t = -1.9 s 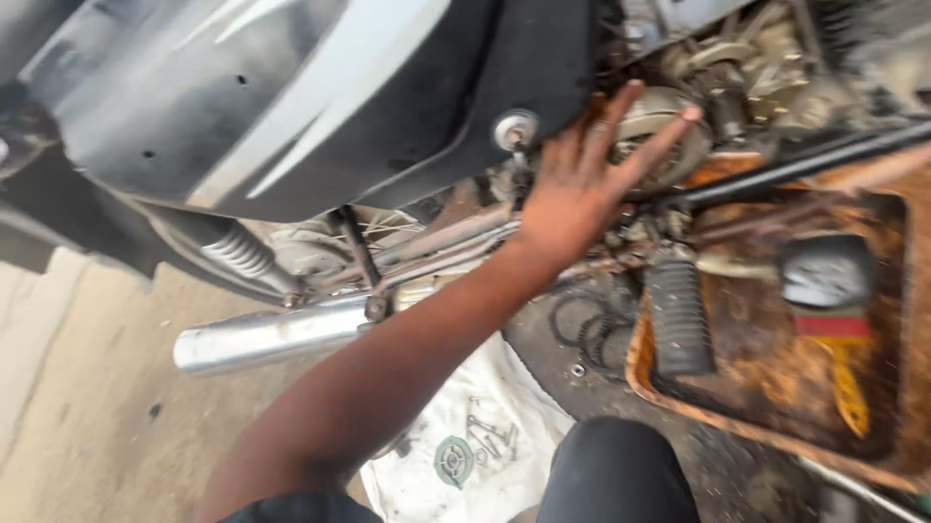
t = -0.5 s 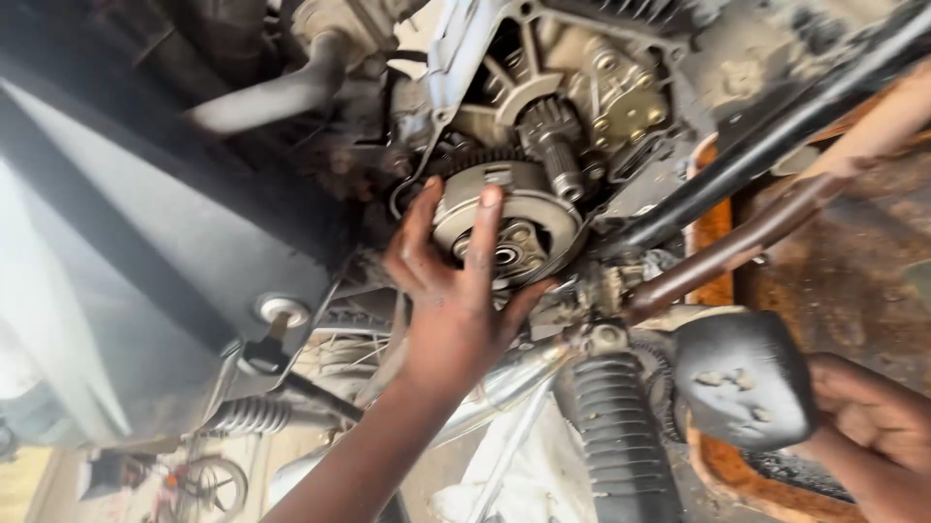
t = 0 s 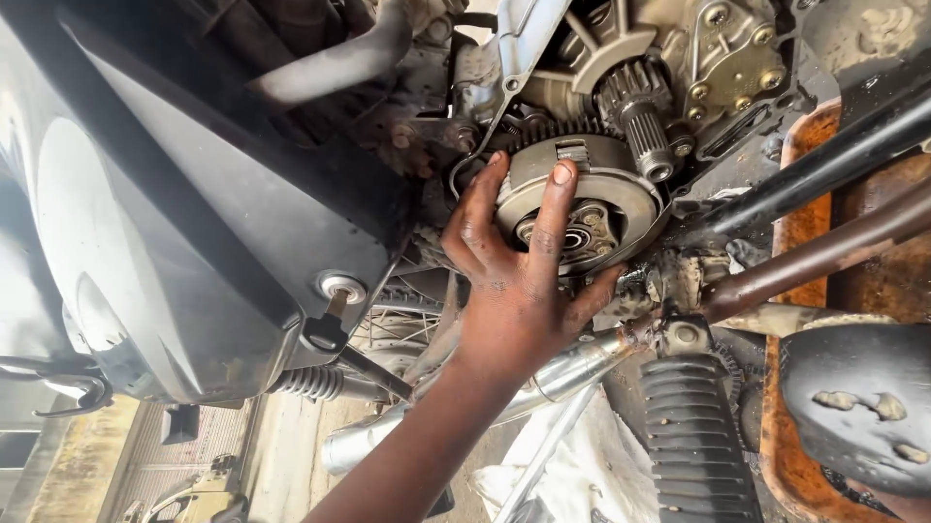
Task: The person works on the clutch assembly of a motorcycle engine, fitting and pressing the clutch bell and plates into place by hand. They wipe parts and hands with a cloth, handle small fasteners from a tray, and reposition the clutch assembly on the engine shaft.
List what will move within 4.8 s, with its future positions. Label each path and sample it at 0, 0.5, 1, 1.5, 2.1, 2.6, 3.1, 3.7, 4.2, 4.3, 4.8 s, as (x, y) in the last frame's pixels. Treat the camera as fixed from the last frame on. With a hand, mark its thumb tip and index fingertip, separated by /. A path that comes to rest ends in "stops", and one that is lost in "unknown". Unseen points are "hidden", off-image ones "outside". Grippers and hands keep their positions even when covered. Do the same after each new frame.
round metal clutch assembly: (577, 208) (582, 209) (610, 208) (616, 195) (616, 199) (610, 203) (595, 200) (614, 198) (607, 211) (602, 212) (584, 204)
small silver bolt: hidden hidden (885, 340) (922, 295) (716, 253) hidden hidden hidden hidden hidden (760, 214)
left hand: (609, 271)/(567, 177) (619, 273)/(564, 182) (625, 264)/(588, 178) (603, 267)/(601, 173) (616, 264)/(608, 174) (602, 267)/(589, 173) (605, 280)/(567, 175) (615, 266)/(599, 170) (608, 273)/(606, 181) (608, 273)/(606, 180) (587, 258)/(572, 167)

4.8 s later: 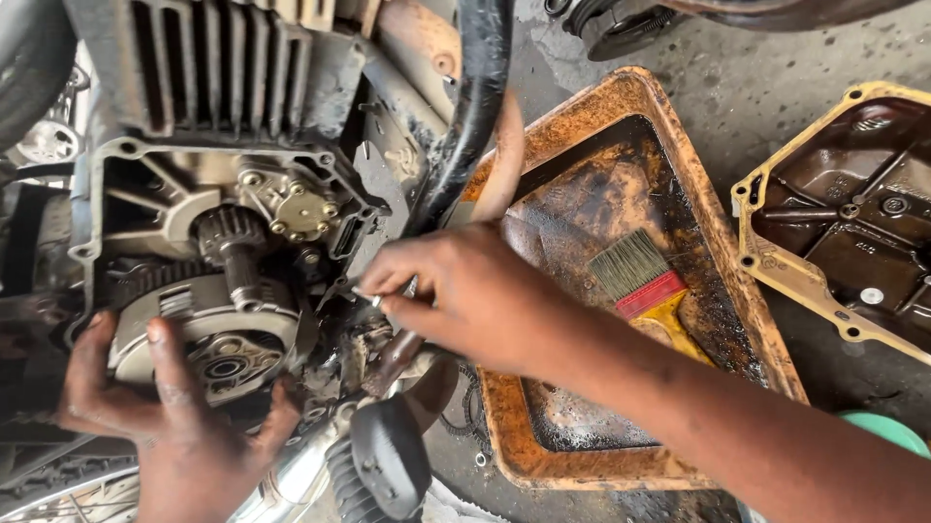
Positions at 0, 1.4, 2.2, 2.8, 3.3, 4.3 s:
round metal clutch assembly: (209, 340) (225, 336) (216, 343) (206, 343) (198, 366) (192, 389)
left hand: (271, 374)/(160, 318) (286, 373)/(178, 313) (277, 380)/(164, 327) (276, 386)/(164, 330) (261, 406)/(162, 354) (257, 437)/(165, 386)
right hand: (389, 307)/(375, 298) (371, 296)/(368, 308) (338, 341)/(335, 306) (335, 330)/(329, 306) (331, 347)/(332, 337) (304, 377)/(307, 354)

